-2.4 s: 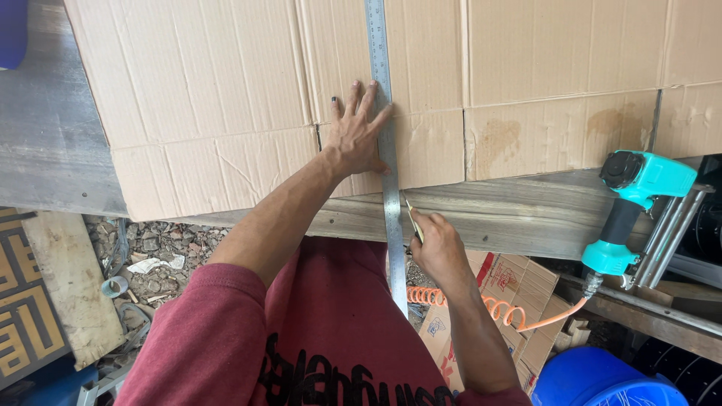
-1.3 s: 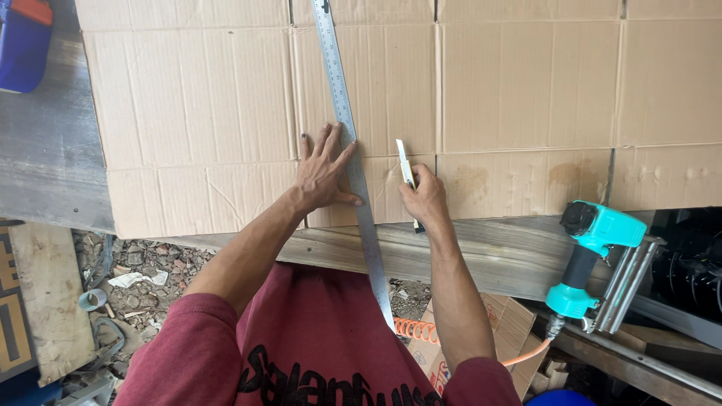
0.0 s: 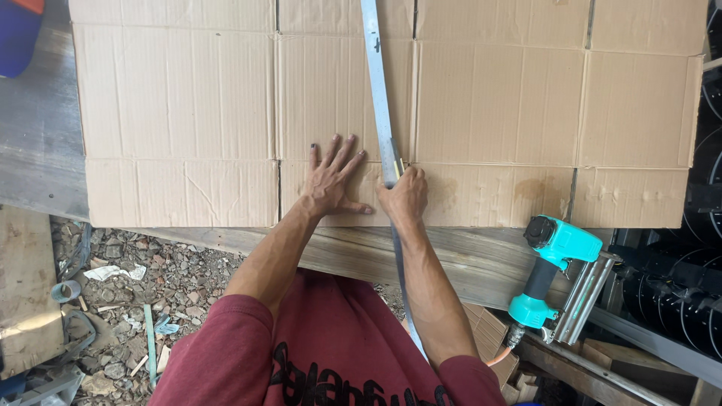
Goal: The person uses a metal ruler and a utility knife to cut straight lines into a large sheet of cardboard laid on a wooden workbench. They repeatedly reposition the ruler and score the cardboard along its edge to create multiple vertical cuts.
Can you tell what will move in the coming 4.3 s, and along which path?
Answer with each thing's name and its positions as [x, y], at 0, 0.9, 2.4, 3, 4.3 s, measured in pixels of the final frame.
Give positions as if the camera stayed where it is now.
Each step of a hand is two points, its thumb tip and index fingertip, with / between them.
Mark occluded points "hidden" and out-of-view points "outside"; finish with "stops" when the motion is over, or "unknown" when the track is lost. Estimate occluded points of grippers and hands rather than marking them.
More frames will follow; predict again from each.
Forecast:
long metal ruler: [384, 130] [368, 121] [416, 96] [438, 59] [475, 125]
yellow utility knife: [398, 173] [381, 169] [431, 198] [440, 191] [478, 172]
left hand: [372, 217]/[364, 153] [351, 202]/[330, 147] [423, 209]/[420, 155] [410, 192]/[432, 148] [485, 123]/[480, 63]
right hand: [385, 187]/[406, 172] [376, 179]/[382, 176] [428, 200]/[433, 184] [428, 188]/[444, 175] [463, 171]/[476, 156]

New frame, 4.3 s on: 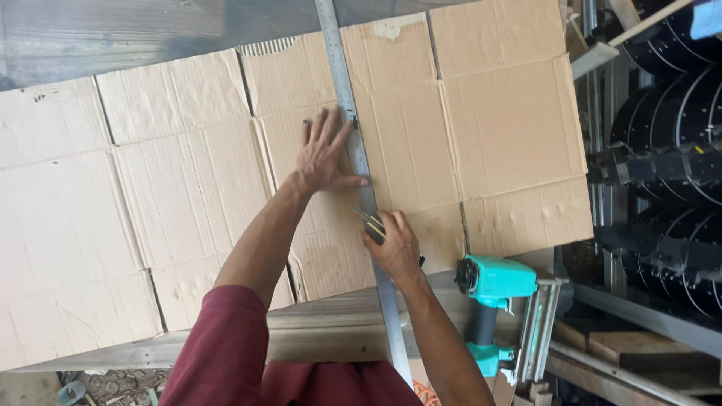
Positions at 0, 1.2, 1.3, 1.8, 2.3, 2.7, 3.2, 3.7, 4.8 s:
long metal ruler: [363, 186] [369, 186] [370, 185] [370, 183] [370, 185] [371, 189] [374, 207] stops
yellow utility knife: [380, 231] [358, 76] [358, 75] [357, 75] [357, 75] [361, 85] [382, 164] [391, 220] [416, 270]
left hand: [370, 185]/[351, 123] [360, 139]/[345, 71] [359, 140]/[345, 70] [360, 139]/[345, 69] [358, 141]/[344, 70] [357, 142]/[344, 71] [354, 143]/[355, 142] [375, 213]/[356, 147] [385, 265]/[382, 222]
right hand: [363, 236]/[376, 214] [350, 76]/[348, 65] [349, 75]/[348, 63] [348, 77]/[346, 64] [347, 78]/[346, 65] [354, 88]/[353, 78] [375, 166]/[375, 158] [383, 227]/[381, 212] [401, 270]/[404, 258]

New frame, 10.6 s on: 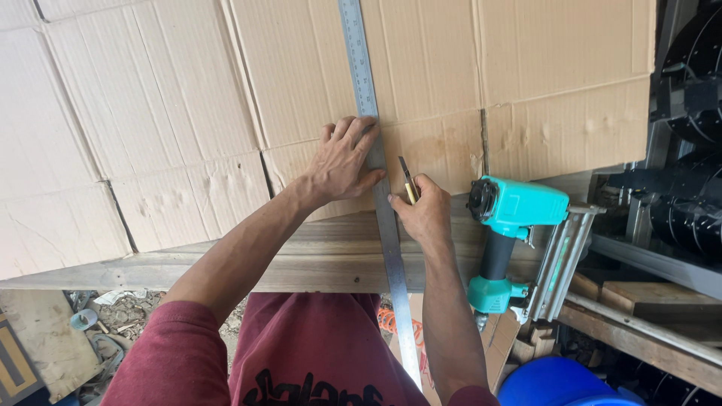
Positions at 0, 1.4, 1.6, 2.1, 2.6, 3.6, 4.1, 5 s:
long metal ruler: [368, 111] [367, 93] [367, 93] [366, 88] [365, 89] [366, 93] stops
yellow utility knife: [412, 193] outside outside outside outside outside outside outside
left hand: [385, 175]/[378, 129] outside outside outside outside outside outside outside
right hand: [394, 199]/[402, 194] outside outside outside outside outside outside outside

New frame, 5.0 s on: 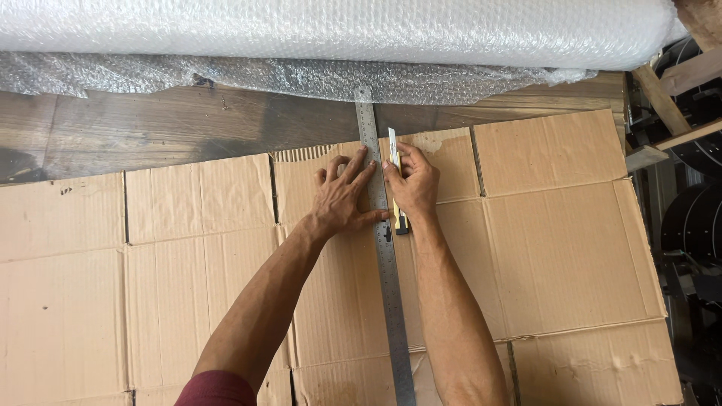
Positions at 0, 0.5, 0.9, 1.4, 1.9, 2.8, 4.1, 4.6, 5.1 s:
yellow utility knife: [397, 180] [395, 183] [393, 184] [394, 188] [393, 187] [397, 200] [405, 251] [403, 270] [407, 286]
left hand: [391, 218]/[373, 164] [391, 218]/[375, 165] [390, 217]/[374, 164] [388, 217]/[374, 165] [389, 217]/[374, 167] [391, 212]/[378, 186] [389, 272]/[380, 206] [387, 269]/[380, 231] [385, 271]/[386, 240]
right hand: [388, 164]/[396, 145] [391, 168]/[390, 148] [387, 169]/[383, 150] [383, 170]/[379, 153] [385, 166]/[380, 153] [389, 180]/[382, 165] [396, 229]/[390, 211] [390, 250]/[384, 231] [395, 265]/[390, 245]

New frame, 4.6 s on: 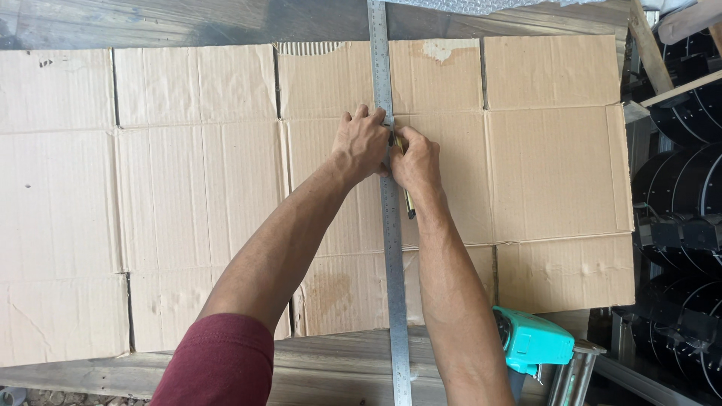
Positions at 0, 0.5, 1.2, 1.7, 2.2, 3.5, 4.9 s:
yellow utility knife: [404, 170] [405, 188] [408, 212] [409, 230] [411, 248] [412, 288] [416, 350]
left hand: [385, 177]/[381, 140] [384, 177]/[387, 148] [392, 214]/[385, 171] [393, 235]/[388, 198] [394, 242]/[389, 206] [395, 282]/[391, 239] [403, 325]/[393, 266]
right hand: [393, 148]/[387, 131] [396, 165]/[392, 148] [399, 188]/[395, 172] [402, 205]/[398, 187] [403, 224]/[398, 205] [406, 262]/[403, 243] [410, 322]/[408, 302]

